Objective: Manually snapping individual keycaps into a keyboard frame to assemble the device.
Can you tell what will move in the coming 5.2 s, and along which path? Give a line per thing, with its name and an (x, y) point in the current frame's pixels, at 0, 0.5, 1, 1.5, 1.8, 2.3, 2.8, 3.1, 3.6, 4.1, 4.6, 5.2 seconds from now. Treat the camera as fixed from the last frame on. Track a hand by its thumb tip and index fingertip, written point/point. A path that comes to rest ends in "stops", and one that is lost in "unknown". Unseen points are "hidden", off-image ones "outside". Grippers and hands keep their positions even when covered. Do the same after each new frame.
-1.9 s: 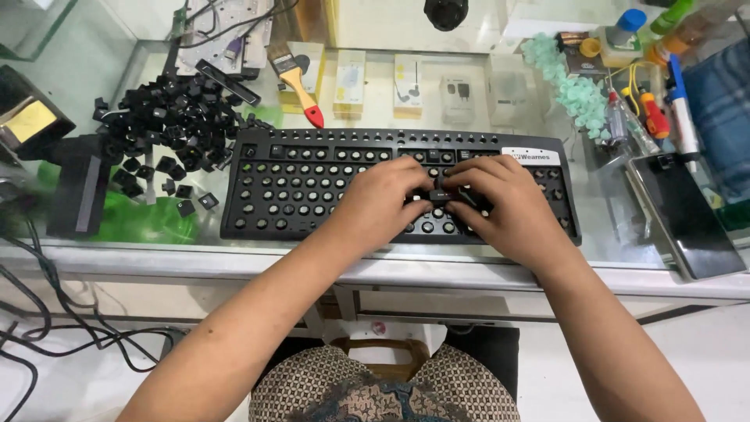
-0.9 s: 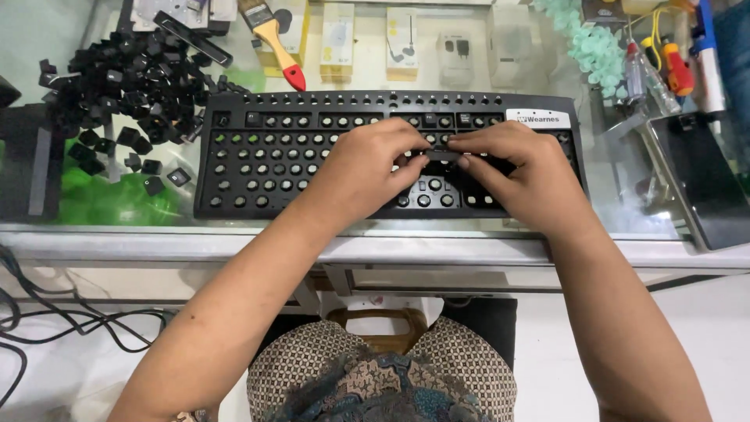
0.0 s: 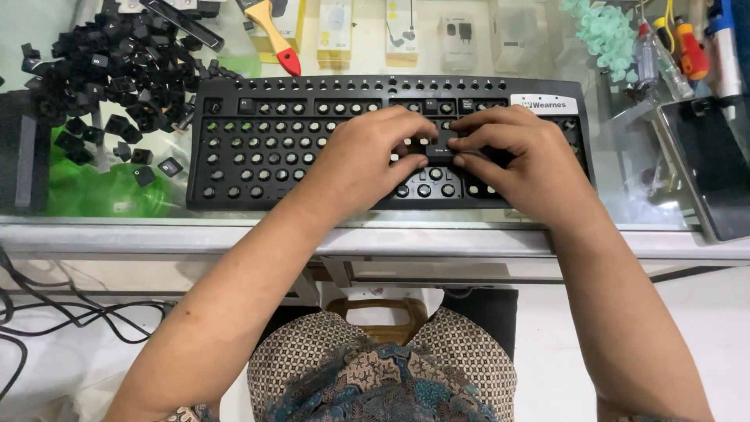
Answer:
large black Enter keycap: (441, 149) (441, 151) (444, 140) (452, 139) (422, 171) (420, 174) (426, 173) (463, 148) (444, 148) (435, 151) stops
left hand: (423, 159)/(435, 138) (412, 137)/(429, 117) (379, 161)/(388, 158) (374, 162)/(375, 164) (375, 161)/(374, 166) (378, 165)/(380, 166) (387, 182)/(399, 181) (388, 181)/(395, 180) stops
right hand: (459, 156)/(452, 148) (458, 155)/(449, 138) (465, 152)/(457, 118) (470, 157)/(468, 130) (446, 182)/(439, 166) (442, 186)/(435, 171) (441, 187)/(434, 176) (485, 160)/(481, 141) (469, 151)/(461, 134) (454, 160)/(444, 142) (460, 152)/(450, 137) (452, 159)/(448, 145)

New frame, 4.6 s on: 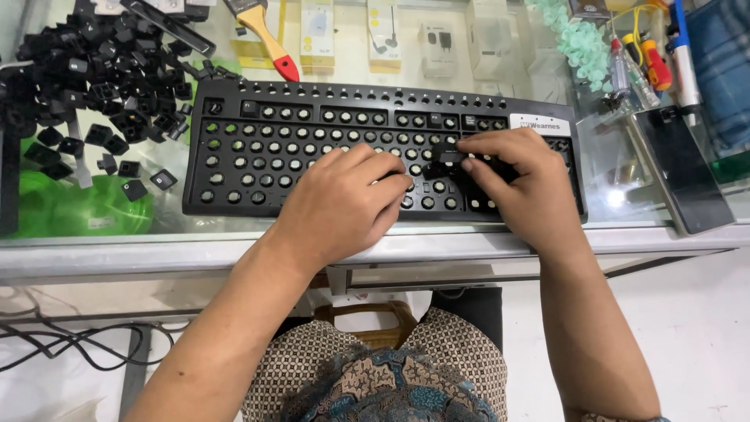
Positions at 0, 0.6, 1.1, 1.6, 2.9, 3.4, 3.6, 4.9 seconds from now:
large black Enter keycap: (450, 156) (446, 156) (448, 157) (447, 160) (446, 155) (434, 143) stops
left hand: (400, 189)/(402, 190) (400, 188)/(402, 190) (398, 188)/(402, 190) (402, 187)/(403, 188) (412, 189)/(432, 166) (92, 61)/(101, 34) (91, 69)/(107, 37) (365, 190)/(377, 162)
right hand: (467, 160)/(459, 146) (459, 166)/(456, 153) (461, 169)/(459, 157) (458, 169)/(455, 168) (492, 178)/(461, 169) (467, 185)/(451, 166) (460, 187)/(446, 152) (383, 202)/(382, 174)

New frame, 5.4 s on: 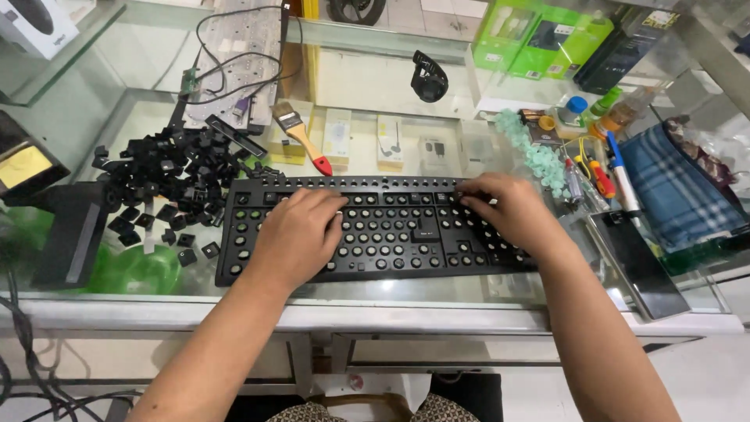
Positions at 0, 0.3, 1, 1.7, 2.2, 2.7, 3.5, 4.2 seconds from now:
left hand: (339, 216)/(346, 204) (340, 220)/(346, 208) (335, 218)/(346, 207) (341, 223)/(349, 206) (262, 180)/(272, 159) (172, 170)/(166, 168) (241, 220)/(235, 202) (240, 214)/(243, 193)
right hand: (467, 200)/(459, 188) (462, 199)/(454, 189) (473, 201)/(462, 192) (467, 203)/(455, 197) (475, 193)/(469, 193) (476, 177)/(467, 168) (470, 183)/(461, 167) (464, 193)/(455, 173)

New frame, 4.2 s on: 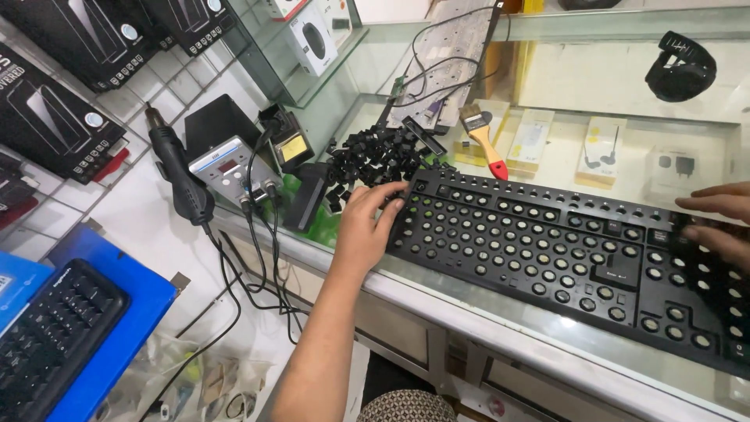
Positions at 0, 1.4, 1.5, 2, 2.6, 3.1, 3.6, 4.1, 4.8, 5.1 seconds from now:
small black keycap: (395, 196) (404, 199) (404, 200) (413, 196) (407, 194) (404, 200) (398, 196) hidden hidden hidden
left hand: (398, 203)/(405, 185) (407, 207)/(414, 189) (410, 208)/(415, 192) (411, 202)/(421, 193) (410, 201)/(410, 191) (407, 206)/(410, 193) (399, 201)/(403, 191) (401, 206)/(407, 196) (407, 211)/(411, 207) (417, 216)/(422, 203)
right hand: (692, 229)/(682, 199) (688, 238)/(681, 203) (687, 239)/(678, 206) (676, 241)/(674, 205) (685, 235)/(680, 204) stops

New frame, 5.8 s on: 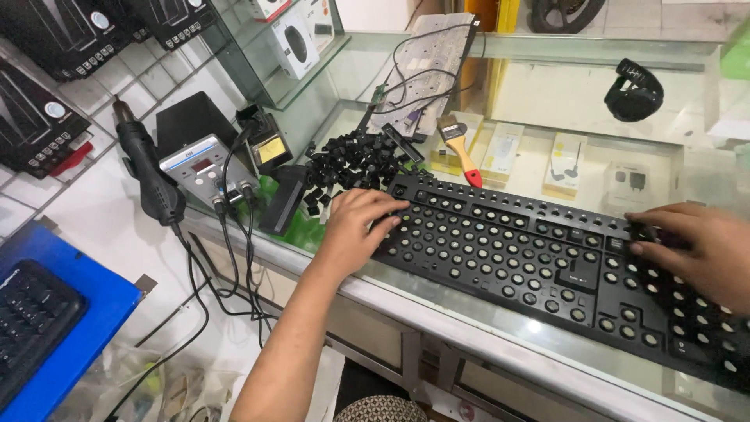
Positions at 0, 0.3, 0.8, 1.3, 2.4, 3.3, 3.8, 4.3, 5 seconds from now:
left hand: (398, 220)/(407, 205) (404, 225)/(403, 213) (401, 226)/(398, 201) (398, 223)/(398, 212) (404, 241)/(406, 232) (405, 241)/(411, 236) (408, 243)/(421, 236) (342, 186)/(338, 168) (388, 191)/(397, 187)

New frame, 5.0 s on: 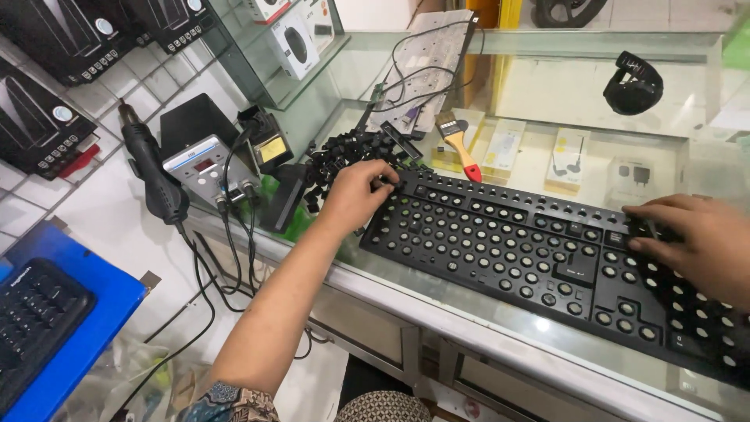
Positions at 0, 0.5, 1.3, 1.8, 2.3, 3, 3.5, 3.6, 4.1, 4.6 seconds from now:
left hand: (387, 188)/(396, 183) (386, 187)/(396, 186) (372, 193)/(386, 196) (371, 206)/(398, 184) (376, 196)/(393, 196) (388, 189)/(391, 182) (369, 187)/(384, 193) (366, 190)/(386, 195) (370, 176)/(379, 170) (382, 190)/(385, 180)
right hand: (632, 242)/(627, 209) (628, 244)/(624, 212) (631, 244)/(624, 208) (624, 239)/(620, 210) (627, 244)/(620, 212) (626, 242)/(619, 211) (624, 243)/(618, 210) (624, 242)/(619, 208) (626, 241)/(619, 215) (645, 248)/(642, 225)

